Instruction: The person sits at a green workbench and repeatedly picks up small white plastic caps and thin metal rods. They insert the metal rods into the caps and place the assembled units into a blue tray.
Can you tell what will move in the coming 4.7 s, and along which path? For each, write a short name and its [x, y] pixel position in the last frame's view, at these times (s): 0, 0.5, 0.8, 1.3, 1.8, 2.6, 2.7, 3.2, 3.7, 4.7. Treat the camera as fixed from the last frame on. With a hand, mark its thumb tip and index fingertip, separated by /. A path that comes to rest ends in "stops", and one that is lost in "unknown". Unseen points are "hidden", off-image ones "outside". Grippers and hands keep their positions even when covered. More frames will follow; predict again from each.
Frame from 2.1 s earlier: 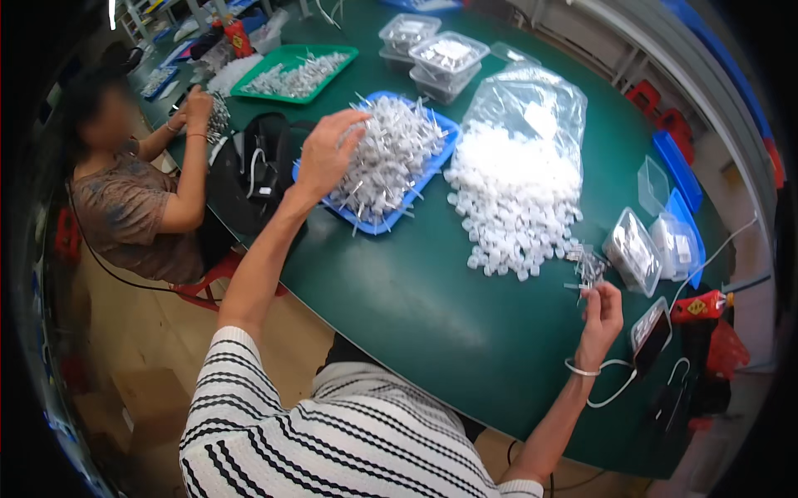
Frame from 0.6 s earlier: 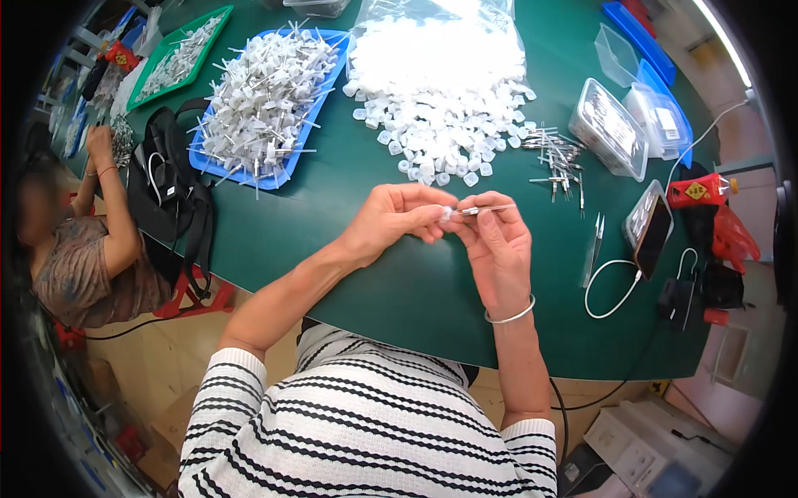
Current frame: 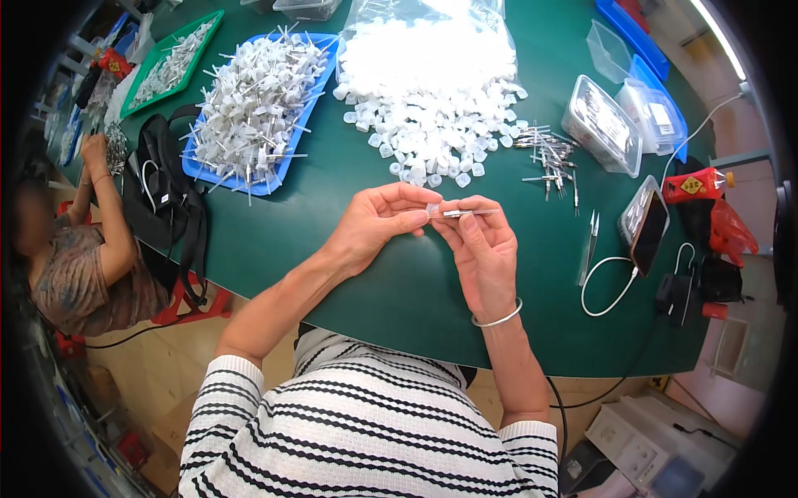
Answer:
thin metal rod: [466, 213] [481, 217] [477, 218] [474, 218] [472, 219] [464, 223] [465, 222] [463, 225] [462, 224] [446, 223]
right hand: [469, 215]/[461, 202] [471, 220]/[474, 210] [465, 219]/[469, 212] [461, 220]/[466, 212] [458, 220]/[463, 212] [449, 225]/[457, 219] [452, 225]/[459, 219] [451, 226]/[458, 222] [453, 227]/[459, 222] [447, 232]/[451, 227]

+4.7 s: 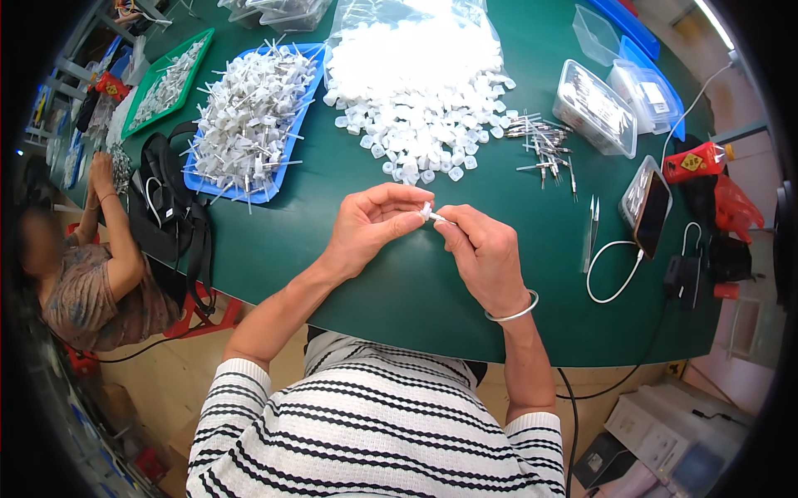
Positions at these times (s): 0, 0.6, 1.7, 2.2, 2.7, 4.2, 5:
small white plastic cap: [426, 212] [428, 222] [442, 229] [434, 247] [437, 252] hidden hidden
left hand: [419, 218]/[425, 195] [421, 230]/[427, 213] [426, 237]/[431, 221] [429, 240]/[428, 230] [445, 247]/[439, 247] [439, 206]/[443, 221] [393, 182]/[394, 171]
right hand: [441, 226]/[445, 221] [437, 229]/[442, 226] [445, 232]/[432, 231] [440, 244]/[426, 250] [443, 249]/[429, 257] [484, 198]/[478, 192] [490, 205]/[482, 198]

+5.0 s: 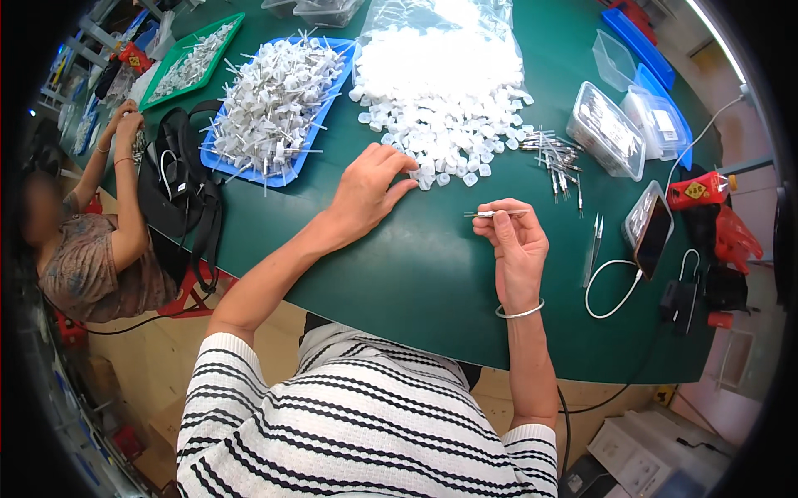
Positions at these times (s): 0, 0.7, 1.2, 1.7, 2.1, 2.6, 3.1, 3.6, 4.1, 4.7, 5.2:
thin metal rod: [496, 213] [476, 206] [486, 206] [481, 207] [478, 209] [497, 211] [485, 208] [482, 210] [479, 211] [476, 214] [474, 215]
small white plastic cap: [424, 184] [444, 215] [445, 217] [439, 208] [435, 201] [428, 192] [443, 206] stops
left hand: [410, 181]/[412, 170] [438, 217]/[450, 203] [443, 221]/[449, 207] [453, 207]/[455, 197] [450, 204]/[454, 198] [421, 185]/[435, 179] [432, 199]/[444, 194] stops
right hand: [502, 212]/[494, 205] [486, 206]/[475, 197] [489, 205]/[483, 200] [493, 207]/[483, 201] [491, 212]/[481, 201] [506, 210]/[500, 204] [477, 206]/[481, 201] [473, 207]/[477, 203] [468, 208]/[472, 203] [464, 211]/[469, 208] [462, 213]/[468, 209]

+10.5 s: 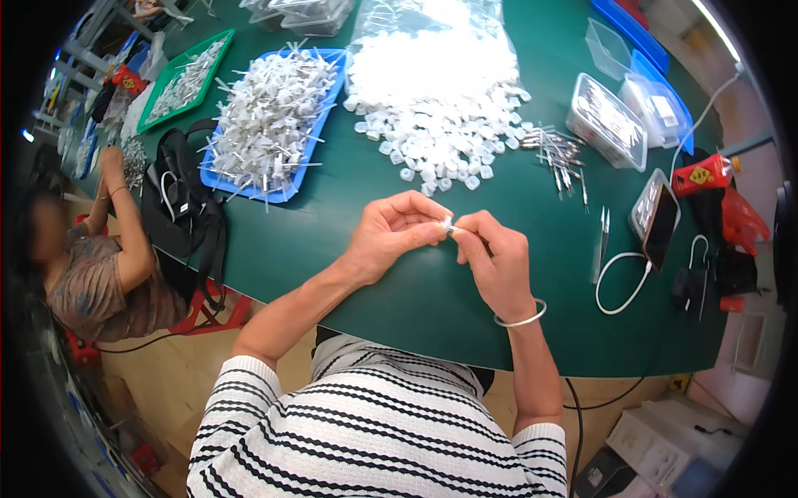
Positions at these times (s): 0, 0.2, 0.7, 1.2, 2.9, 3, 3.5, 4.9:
small white plastic cap: [448, 225] [445, 224] [456, 233] [455, 239] [267, 59] hidden hidden hidden
thin metal rod: hidden hidden hidden hidden hidden [567, 180] [543, 211] [485, 206]
left hand: [437, 228]/[441, 218] [436, 234]/[440, 218] [448, 245]/[451, 231] [440, 243]/[445, 231] [272, 51]/[265, 58] [276, 47]/[268, 57] [396, 159]/[397, 147] [441, 215]/[452, 207]
right hand: [456, 233]/[459, 235] [451, 234]/[457, 233] [461, 234]/[452, 235] [459, 236]/[444, 241] [599, 201]/[594, 199] [575, 189]/[578, 190] [549, 225]/[561, 229] [479, 214]/[480, 201]

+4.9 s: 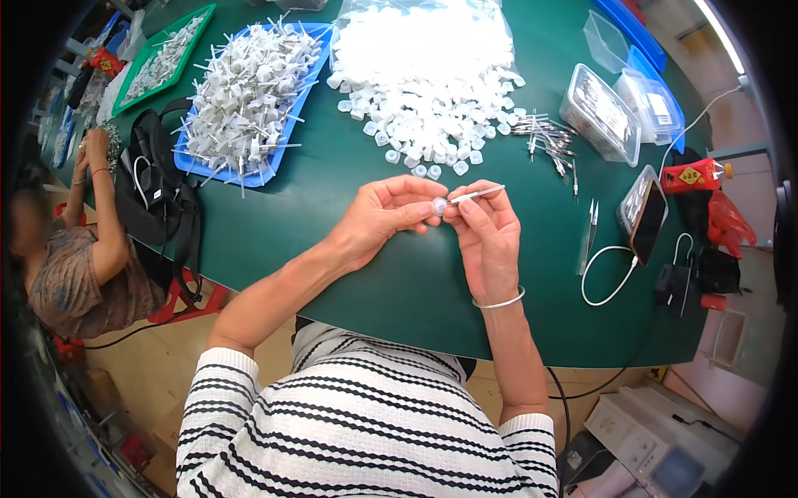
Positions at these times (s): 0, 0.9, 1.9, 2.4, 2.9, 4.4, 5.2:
thin metal rod: [476, 194] [480, 204] [475, 195] [472, 199] [484, 194] [485, 207] [477, 210]
small white plastic cap: [439, 205] [427, 198] hidden hidden [441, 186] [442, 200] [441, 202]
left hand: [429, 201]/[440, 193] [421, 184]/[428, 190] [445, 204]/[444, 193] [446, 199]/[444, 194] [435, 189]/[439, 184] [431, 196]/[445, 187] [430, 196]/[443, 187]
right hand: [470, 202]/[471, 188] [471, 206]/[476, 199] [483, 197]/[476, 192] [481, 202]/[475, 193] [493, 200]/[488, 193] [467, 206]/[476, 199] [462, 209]/[473, 203]

